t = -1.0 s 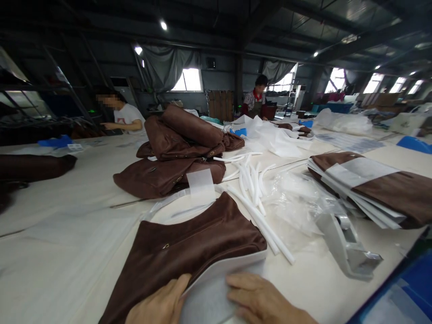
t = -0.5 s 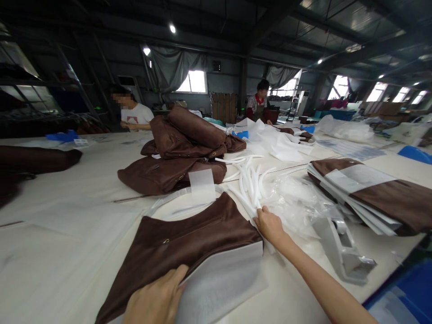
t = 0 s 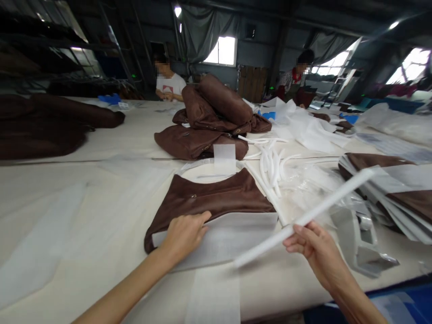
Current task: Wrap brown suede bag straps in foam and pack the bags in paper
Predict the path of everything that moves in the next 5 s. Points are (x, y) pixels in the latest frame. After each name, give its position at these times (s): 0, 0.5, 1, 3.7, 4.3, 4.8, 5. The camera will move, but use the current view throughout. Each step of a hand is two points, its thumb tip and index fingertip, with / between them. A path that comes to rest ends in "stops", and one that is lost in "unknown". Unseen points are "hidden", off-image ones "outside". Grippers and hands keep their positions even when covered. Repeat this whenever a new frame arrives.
brown suede bag: (206, 202) (209, 204) (208, 208) (207, 214) (208, 229) (208, 227) (210, 225)
white foam tube: (304, 219) (233, 237) (236, 232) hidden hidden hidden hidden
white foam insert sheet: (226, 238) (238, 240) (244, 239) hidden hidden hidden hidden
white paper wrapping band: (216, 290) (216, 290) (216, 290) hidden (214, 213) (213, 216) (218, 215)
left hand: (203, 227)/(204, 227) (203, 230)/(204, 229) (195, 240)/(204, 240) (223, 244)/(229, 225) (227, 252)/(230, 227) (219, 249)/(221, 245) (200, 245)/(203, 244)
right hand: (290, 225)/(292, 229) (203, 244)/(207, 249) (207, 237)/(208, 251) (212, 175)/(207, 176) (224, 225)/(210, 217) (220, 235)/(207, 228) (223, 236)/(208, 232)

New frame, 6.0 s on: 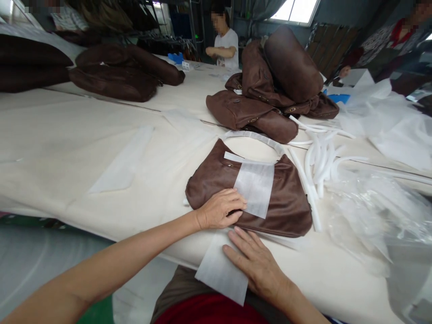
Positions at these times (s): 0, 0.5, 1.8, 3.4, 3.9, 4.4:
brown suede bag: (246, 193) (250, 189) (244, 186) (258, 177) stops
white paper wrapping band: (253, 191) (254, 189) (252, 185) (259, 182) stops
left hand: (241, 213)/(246, 212) (236, 213)/(245, 217) (240, 191)/(231, 198) unknown
right hand: (245, 265)/(225, 249) (255, 236)/(241, 229) (234, 213)/(243, 192) outside outside outside

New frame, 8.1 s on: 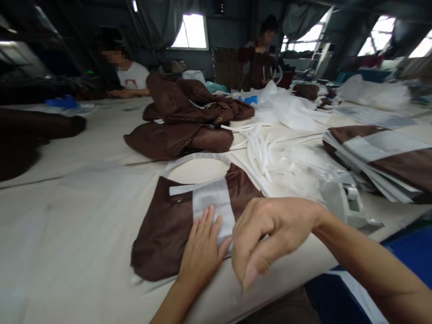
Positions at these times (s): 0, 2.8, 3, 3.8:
clear tape piece: (242, 290) hidden hidden (212, 211)

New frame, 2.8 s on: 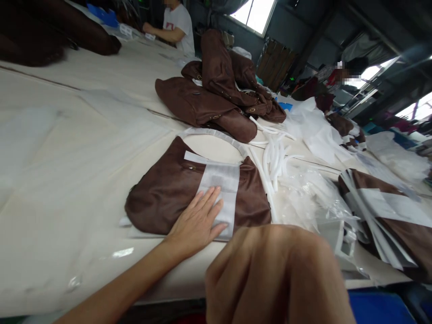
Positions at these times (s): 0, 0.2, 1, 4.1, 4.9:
clear tape piece: hidden hidden hidden (324, 294) (202, 193)

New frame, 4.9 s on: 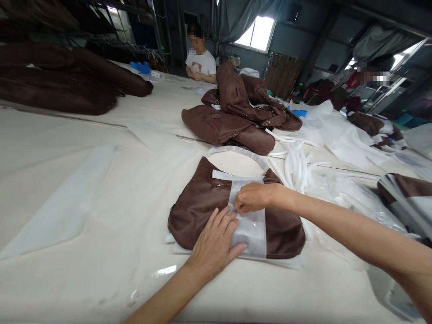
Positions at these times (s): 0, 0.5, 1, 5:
right hand: (245, 213)/(244, 216) (238, 203)/(240, 196) (235, 220)/(231, 198) unknown

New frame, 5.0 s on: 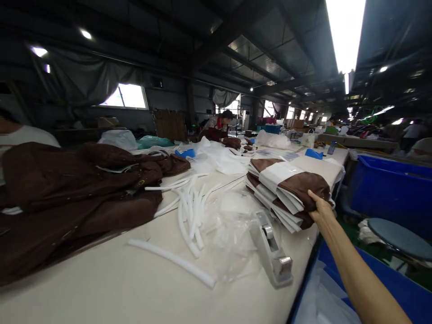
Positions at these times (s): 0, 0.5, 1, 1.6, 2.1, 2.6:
brown suede bag: (47, 176) (47, 176) (47, 176) (40, 191) (53, 185) (90, 164)

